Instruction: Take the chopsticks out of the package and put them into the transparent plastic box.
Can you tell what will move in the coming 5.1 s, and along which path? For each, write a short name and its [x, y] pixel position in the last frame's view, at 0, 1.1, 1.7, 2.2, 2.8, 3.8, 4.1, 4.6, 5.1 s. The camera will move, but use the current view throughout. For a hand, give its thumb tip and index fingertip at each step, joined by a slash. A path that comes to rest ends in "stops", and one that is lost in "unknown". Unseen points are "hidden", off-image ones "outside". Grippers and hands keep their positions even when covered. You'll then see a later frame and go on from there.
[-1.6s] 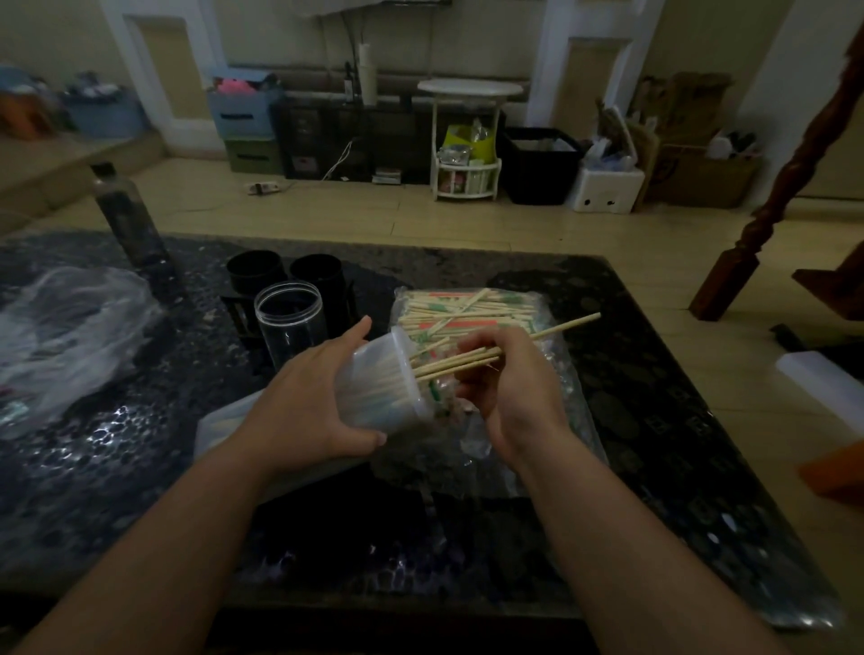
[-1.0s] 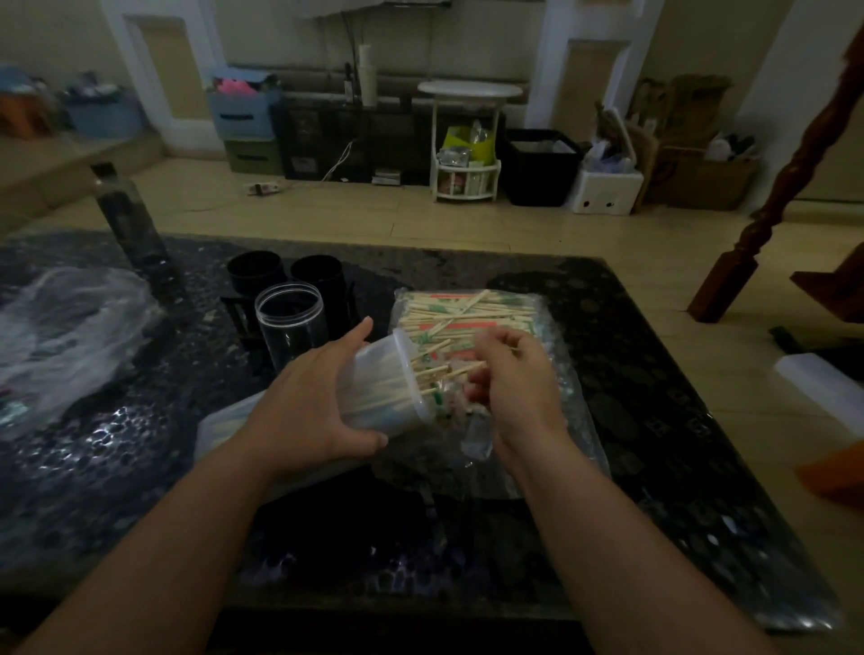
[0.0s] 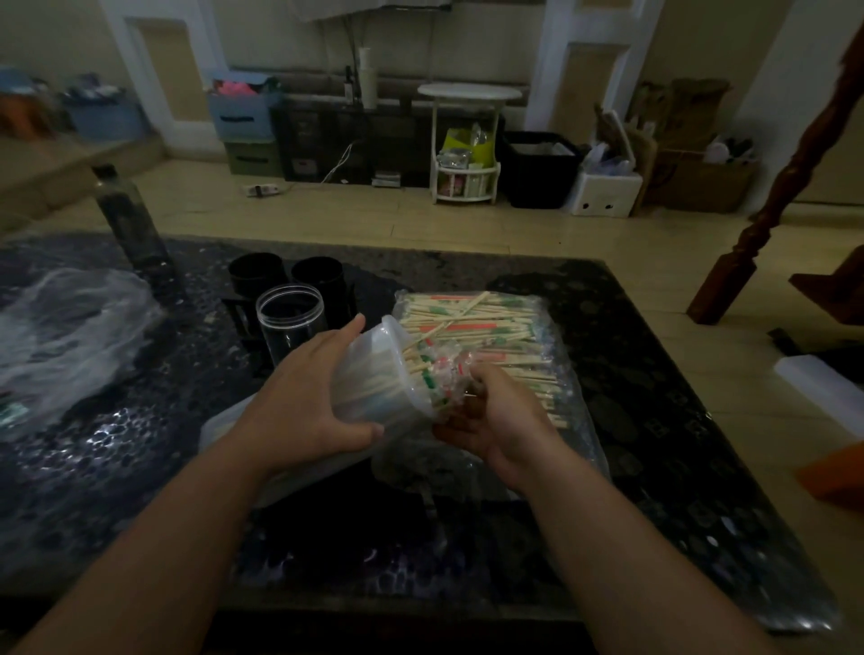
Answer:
chopstick bunch with red and green wrappers: hidden hidden [487, 425] [496, 448] [521, 445] [537, 277] [578, 306] [523, 327] [443, 363]
left hand: [384, 431]/[364, 312] [383, 420]/[348, 309] [382, 417]/[348, 309] [392, 430]/[383, 312] [395, 427]/[399, 332] [392, 424]/[395, 328] [393, 427]/[400, 336] [394, 432]/[401, 338] [397, 436]/[406, 345]
right hand: [458, 375]/[436, 381] [465, 422]/[450, 421] [466, 432]/[466, 418] [472, 439]/[468, 414] [493, 446]/[487, 434] [512, 303]/[520, 307] [558, 277]/[534, 297] [489, 317]/[498, 318] [441, 346]/[450, 343]

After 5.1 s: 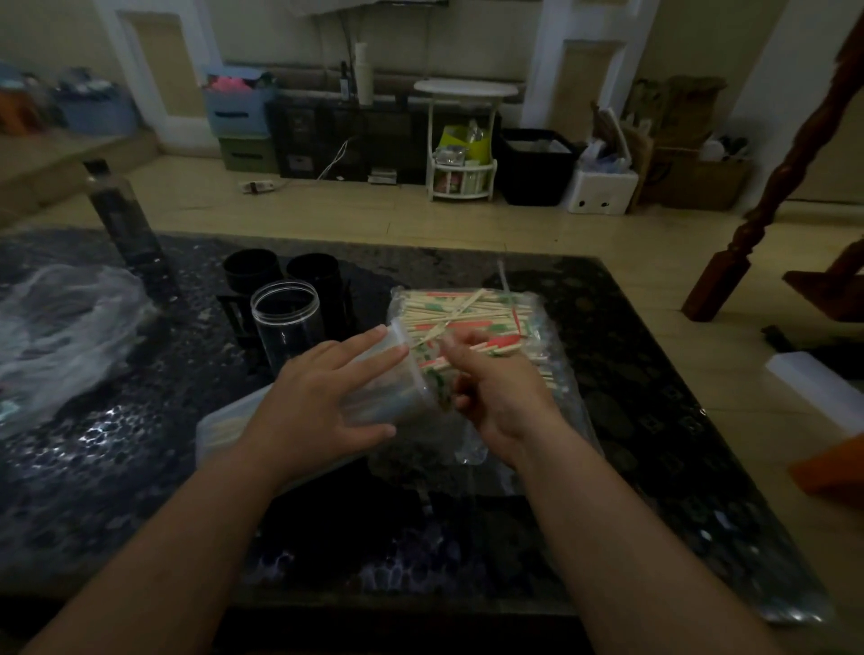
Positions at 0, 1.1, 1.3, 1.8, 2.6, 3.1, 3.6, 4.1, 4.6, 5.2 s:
chopstick bunch with purple wrapper: hidden hidden hidden hidden hidden [507, 437] [528, 463] [528, 365] [577, 315] [569, 312]
left hand: [392, 432]/[402, 341] [385, 423]/[388, 331] [385, 421]/[386, 330] [383, 411]/[380, 318] [386, 411]/[384, 320] [383, 410]/[384, 323] [380, 414]/[374, 314] [387, 422]/[390, 336] stops
right hand: [437, 342]/[446, 339] [496, 428]/[494, 447] [474, 456]/[484, 450] [448, 429]/[444, 407] [454, 420]/[457, 400] [457, 421]/[461, 408] [446, 450]/[446, 428] [472, 358]/[495, 375] [591, 278]/[561, 296] [601, 279]/[559, 300]

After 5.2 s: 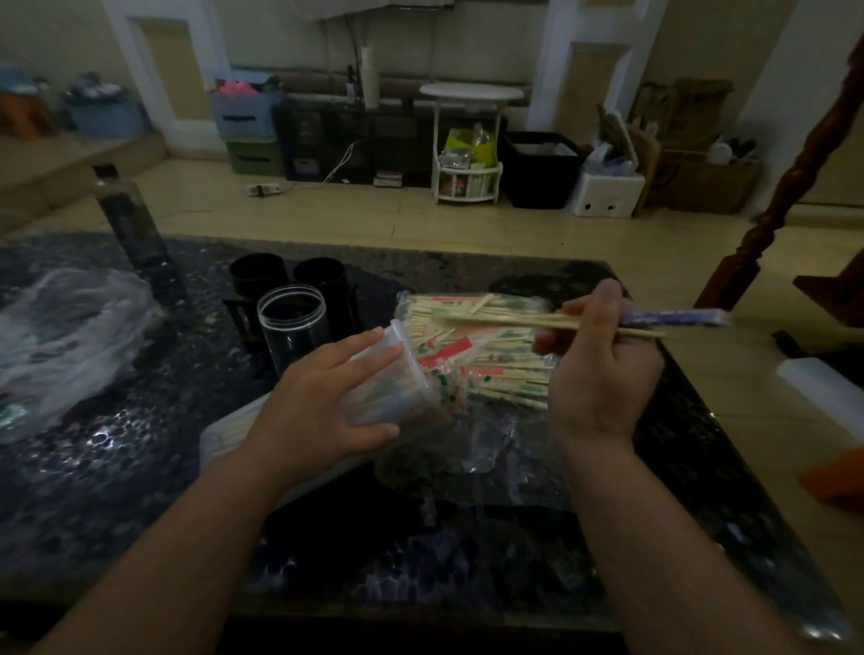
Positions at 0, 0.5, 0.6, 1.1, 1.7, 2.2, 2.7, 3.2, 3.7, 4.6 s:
chopstick bunch with purple wrapper: [581, 321] [445, 371] [419, 377] [408, 377] hidden hidden hidden hidden hidden hidden
chopstick bunch with green-printed wrappers: hidden hidden hidden hidden hidden hidden hidden [506, 423] [507, 445] [488, 391]
left hand: [397, 429]/[397, 343] [399, 437]/[402, 346] [398, 436]/[403, 345] [400, 436]/[405, 345] [392, 424]/[391, 337] [388, 413]/[383, 327] [393, 412]/[390, 329] [394, 417]/[394, 333] [391, 416]/[390, 331] [395, 430]/[406, 352]
right hand: [614, 288]/[570, 309] [489, 330]/[485, 336] [447, 355]/[449, 359] [458, 353]/[450, 357] [492, 464]/[501, 474] [460, 398]/[451, 409] [467, 413]/[470, 391] [451, 420]/[460, 401] [470, 436]/[467, 412] [461, 379]/[480, 377]

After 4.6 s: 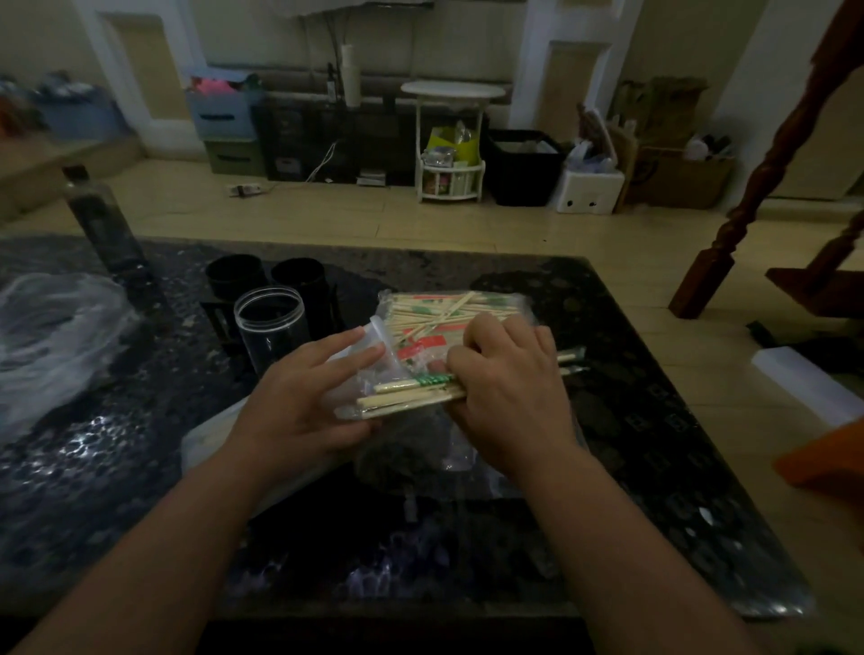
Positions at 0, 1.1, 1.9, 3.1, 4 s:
chopstick bunch with green-printed wrappers: [463, 386] [558, 333] [461, 366] [400, 381] hidden
left hand: [372, 427]/[382, 350] [381, 429]/[383, 350] [386, 434]/[390, 358] [382, 427]/[385, 350] [374, 405]/[372, 330]
right hand: [435, 375]/[455, 372] [542, 289]/[510, 321] [426, 354]/[423, 353] [461, 366]/[441, 366] [429, 419]/[436, 406]

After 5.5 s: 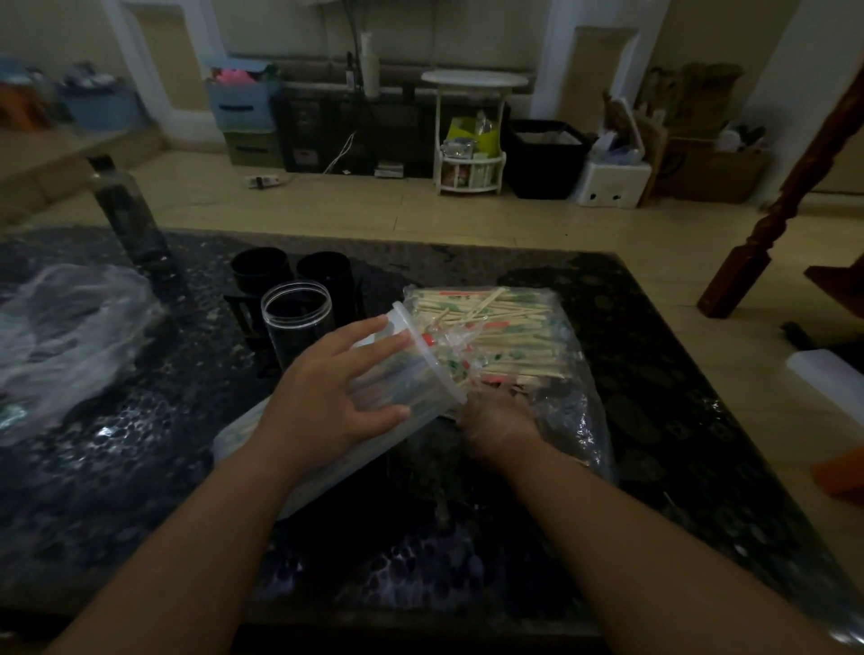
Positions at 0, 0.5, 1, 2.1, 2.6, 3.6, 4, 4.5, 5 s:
transparent plastic box: [340, 409] [338, 417] [336, 420] [344, 422] [345, 427] [345, 421] [348, 421] [349, 423] [345, 417]
chopstick bunch with purple wrapper: [506, 432] [528, 461] [538, 396] [566, 334] [478, 369] [433, 379] hidden hidden hidden
left hand: [408, 414]/[406, 332] [407, 419]/[406, 338] [406, 424]/[409, 349] [417, 432]/[420, 357] [420, 441]/[430, 367] [421, 431]/[422, 356] [412, 432]/[397, 318] [416, 441]/[423, 346] [410, 426]/[411, 337]
right hand: [467, 414]/[466, 397] [458, 453]/[477, 438] [478, 395]/[518, 406] [548, 304]/[519, 330] [478, 352]/[480, 350] [496, 356]/[481, 357] [482, 369]/[463, 376] [485, 373]/[467, 377] [497, 461]/[508, 456]

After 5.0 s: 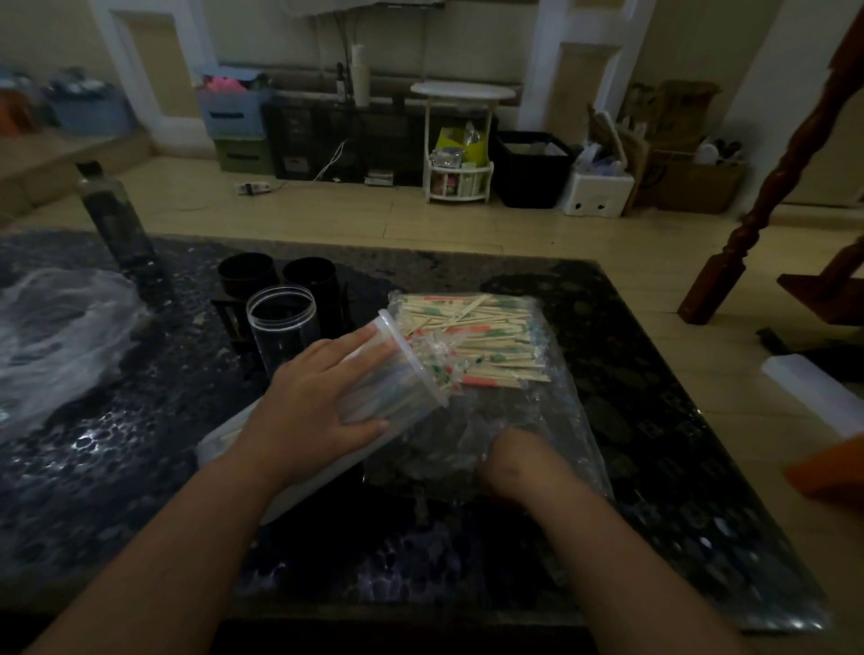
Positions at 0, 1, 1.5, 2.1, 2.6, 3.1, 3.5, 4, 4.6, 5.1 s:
transparent plastic box: [325, 415] [321, 405] [323, 405] [323, 407] [322, 412] [319, 418] [322, 418] [331, 423] [338, 425] [342, 427]
chopstick bunch with red wrapper: hidden hidden hidden [498, 414] [511, 434] [499, 440] [529, 376] [559, 338] [525, 354] [491, 368]
left hand: [388, 423]/[390, 338] [382, 410]/[383, 327] [384, 414]/[387, 332] [385, 415]/[388, 333] [384, 418]/[388, 336] [381, 424]/[386, 341] [378, 431]/[390, 346] [394, 439]/[406, 357] [403, 454]/[423, 374] [406, 459]/[430, 377]
right hand: [475, 459]/[487, 455] [457, 396]/[470, 387] unknown

